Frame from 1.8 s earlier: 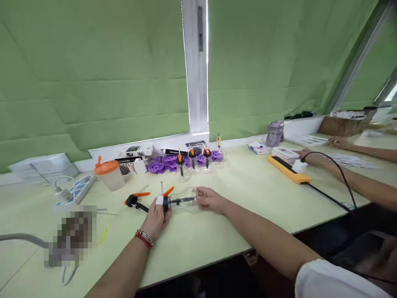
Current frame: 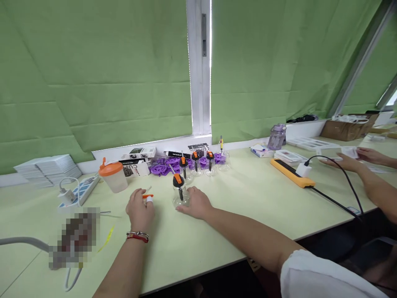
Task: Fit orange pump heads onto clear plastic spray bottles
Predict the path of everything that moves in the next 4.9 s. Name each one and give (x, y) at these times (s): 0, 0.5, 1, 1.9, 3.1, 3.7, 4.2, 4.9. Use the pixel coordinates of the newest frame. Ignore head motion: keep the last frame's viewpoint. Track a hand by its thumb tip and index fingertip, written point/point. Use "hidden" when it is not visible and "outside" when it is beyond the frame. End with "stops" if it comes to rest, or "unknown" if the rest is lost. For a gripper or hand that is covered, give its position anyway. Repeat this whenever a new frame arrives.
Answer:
orange and black pump head: (178, 180) (169, 171) (167, 162) stops
clear plastic bottle: (181, 197) (172, 186) (170, 175) stops
orange and black pump head: (143, 198) (139, 204) (146, 204) (167, 204) (162, 199) (160, 200) (160, 194) (170, 190)
clear plastic bottle: (225, 159) (225, 159) (225, 159) (227, 164) (234, 171) (213, 181) (203, 183) (200, 184)
left hand: (149, 197)/(148, 190) (142, 204)/(141, 199) (152, 204)/(149, 199) (173, 210)/(168, 196) (170, 204)/(166, 193) (169, 203)/(165, 192) (169, 199)/(163, 188) (176, 197)/(173, 185)
right hand: (178, 209)/(186, 192) (167, 195)/(178, 183) (170, 196)/(171, 187) (225, 168)/(235, 162) (230, 178)/(241, 168) (220, 189)/(220, 176) (210, 181)/(210, 176) (206, 180)/(205, 176)

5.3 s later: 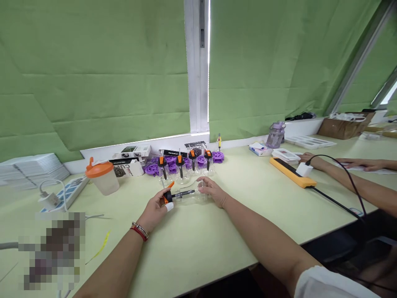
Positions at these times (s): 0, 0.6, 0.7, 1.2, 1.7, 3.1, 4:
right hand: (199, 189)/(198, 181) (199, 191)/(197, 183) (199, 191)/(197, 183) (197, 192)/(197, 181) (199, 183)/(195, 186) (200, 198)/(196, 177) (200, 204)/(195, 181)

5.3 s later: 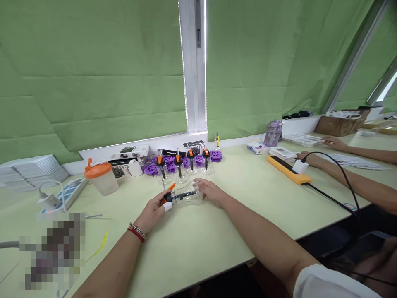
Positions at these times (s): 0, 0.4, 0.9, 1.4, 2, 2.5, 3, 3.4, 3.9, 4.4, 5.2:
left hand: (172, 203)/(173, 191) (172, 203)/(173, 191) (172, 201)/(173, 191) (168, 200)/(172, 190) stops
right hand: (197, 184)/(193, 181) (198, 187)/(194, 181) (198, 190)/(194, 181) (197, 189)/(194, 185) (196, 204)/(195, 181) (195, 208)/(194, 183) (198, 182)/(192, 188) (196, 193)/(191, 187) (196, 189)/(191, 188) (196, 186)/(191, 184) (199, 181)/(193, 181)

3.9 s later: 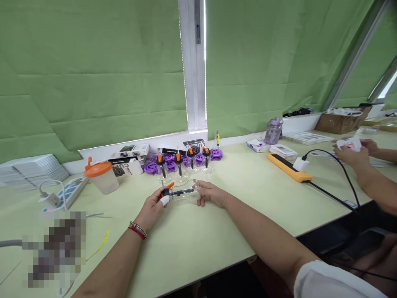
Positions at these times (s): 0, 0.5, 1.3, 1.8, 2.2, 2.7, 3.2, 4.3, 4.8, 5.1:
right hand: (196, 188)/(191, 186) (197, 184)/(191, 182) (199, 180)/(193, 179) (198, 182)/(193, 179) (198, 180)/(196, 192) (198, 183)/(192, 181) (198, 185)/(191, 180) (197, 188)/(195, 175) (197, 187)/(193, 177) (197, 182)/(191, 185)

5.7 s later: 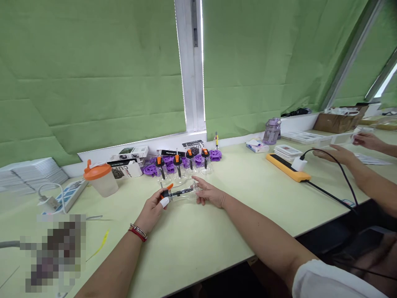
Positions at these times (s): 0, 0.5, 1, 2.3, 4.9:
orange and black pump head: (166, 194) (166, 194) (166, 194) (162, 187) (139, 171)
clear plastic bottle: (185, 191) (185, 191) (185, 193) (181, 196) (144, 185)
left hand: (168, 198)/(169, 190) (169, 198)/(170, 189) (168, 198)/(170, 190) (171, 198)/(156, 180) (152, 187)/(141, 183)
right hand: (195, 191)/(193, 177) (196, 190)/(194, 175) (195, 186)/(191, 180) (191, 191)/(185, 189) (202, 175)/(212, 166)

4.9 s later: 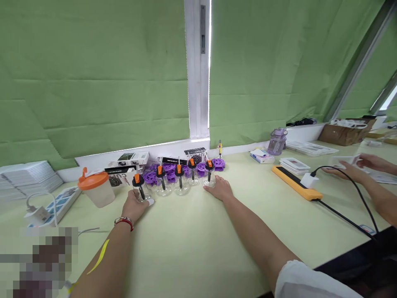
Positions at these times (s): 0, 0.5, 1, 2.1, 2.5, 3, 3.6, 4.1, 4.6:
orange and black pump head: (138, 180) (142, 196) hidden (156, 215) (159, 210) (159, 210) (158, 210) (157, 210) (143, 210)
clear plastic bottle: (143, 196) (147, 215) hidden (161, 236) (160, 245) (158, 240) (158, 239) (157, 237) (163, 226)
clear spray bottle with orange pump head: (209, 174) (211, 181) (214, 189) (215, 178) stops
left hand: (151, 199)/(140, 193) (154, 223)/(144, 209) unknown
right hand: (205, 187)/(215, 176) (208, 195)/(216, 184) (211, 204)/(218, 191) (209, 187)/(221, 176) (187, 190)/(190, 202) (185, 199)/(187, 203) (183, 200)/(185, 203) (184, 200)/(186, 198) (182, 209)/(182, 210)

